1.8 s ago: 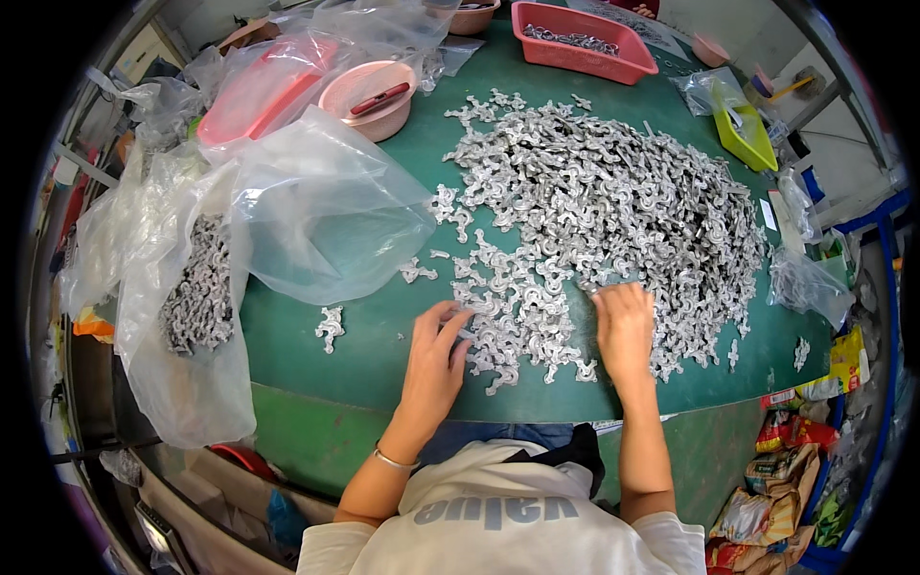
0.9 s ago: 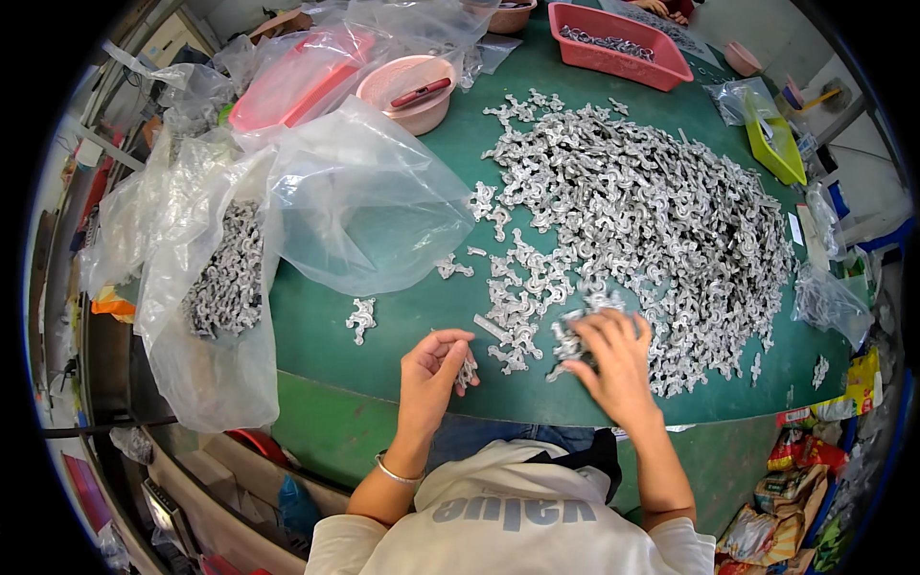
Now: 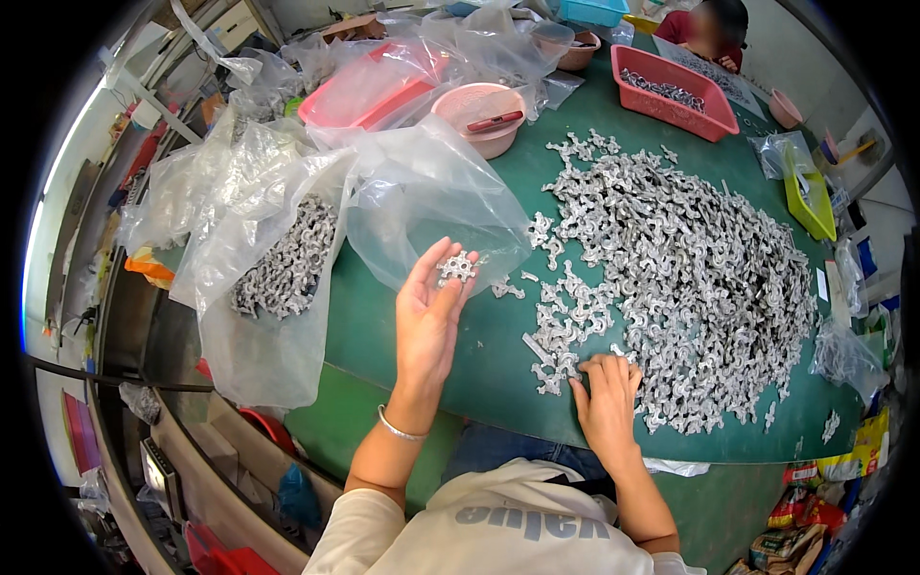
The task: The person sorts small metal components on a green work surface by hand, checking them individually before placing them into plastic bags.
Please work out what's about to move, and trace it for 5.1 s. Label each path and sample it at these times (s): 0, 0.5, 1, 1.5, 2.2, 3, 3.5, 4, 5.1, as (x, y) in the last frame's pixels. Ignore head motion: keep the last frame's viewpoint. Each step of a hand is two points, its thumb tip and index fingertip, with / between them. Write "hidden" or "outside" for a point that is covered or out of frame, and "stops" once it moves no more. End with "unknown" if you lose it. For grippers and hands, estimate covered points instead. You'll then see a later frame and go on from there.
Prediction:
small silver metal part: (457, 267) (448, 258) (439, 249) stops
small silver metal part: hidden (586, 357) (599, 393) (596, 411) (424, 322) (424, 322) (424, 322) hidden hidden
small silver metal part: hidden hidden hidden hidden (621, 345) (618, 394) (597, 385) (437, 335) (444, 342)
left hand: (461, 278)/(451, 242) (423, 202)/(405, 169) (569, 408)/(589, 381) (568, 414)/(584, 406) (511, 383)/(519, 358) (587, 397)/(592, 396) (558, 375)/(562, 383) (424, 343)/(420, 334) (579, 413)/(592, 394)
right hand: (576, 384)/(585, 367) (599, 376)/(604, 370) (613, 409)/(611, 400) (600, 425)/(599, 422) (624, 362)/(632, 361) (631, 405)/(628, 408) (648, 389)/(638, 392) (642, 349)/(650, 340) (612, 425)/(627, 410)

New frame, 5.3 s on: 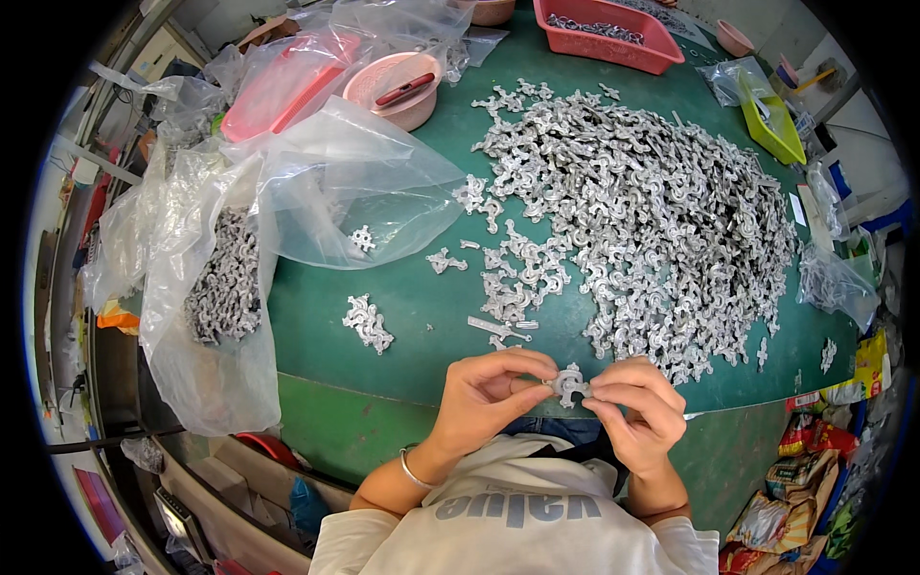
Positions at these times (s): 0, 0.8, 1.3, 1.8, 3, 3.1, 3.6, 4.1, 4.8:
small silver metal part: (571, 385) (375, 328) hidden hidden hidden hidden hidden hidden hidden
small silver metal part: hidden hidden hidden (581, 323) (568, 374) (556, 368) (369, 323) hidden hidden
left hand: (542, 393)/(550, 372) (361, 317)/(362, 322) (436, 340)/(433, 324) (517, 371)/(523, 343) (540, 363)/(546, 384) (518, 358)/(527, 372) (353, 325)/(350, 328) (536, 375)/(545, 351) (537, 384)/(545, 379)
right hand: (584, 402)/(596, 388) (596, 313)/(613, 306) (607, 305)/(618, 297) (599, 320)/(598, 310) (600, 369)/(585, 376) (595, 365)/(585, 367) (599, 303)/(606, 294) (577, 380)/(576, 370) (573, 397)/(583, 381)

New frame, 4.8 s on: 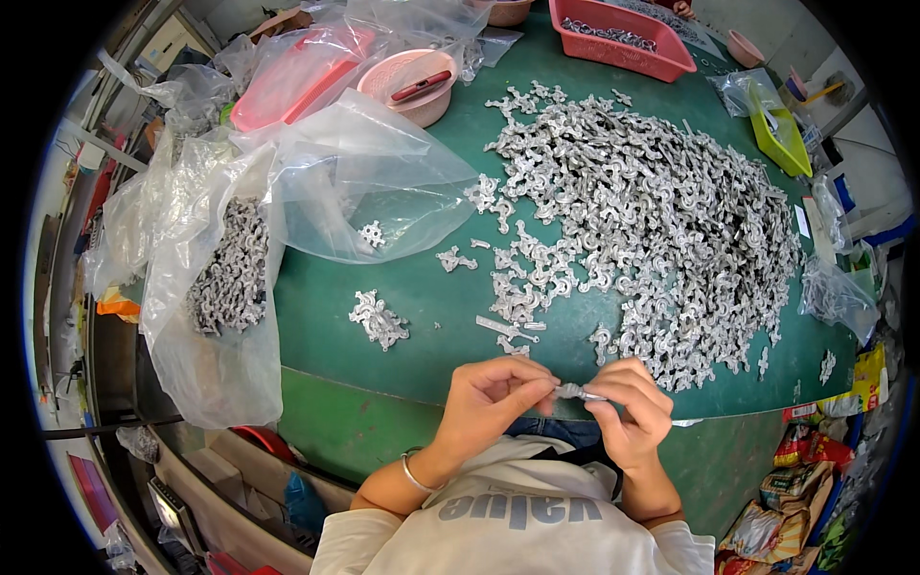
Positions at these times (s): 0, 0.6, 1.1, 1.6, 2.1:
small silver metal part: (572, 391) (571, 390) (613, 397) (651, 404) (651, 412)
left hand: (545, 384)/(553, 380) (546, 377)/(551, 389) (599, 367)/(596, 388) (644, 367)/(637, 391) (653, 373)/(643, 397)
right hand: (580, 399)/(591, 383) (600, 390)/(590, 399) (632, 415)/(624, 412) (656, 431)/(656, 421) (645, 444)/(654, 431)

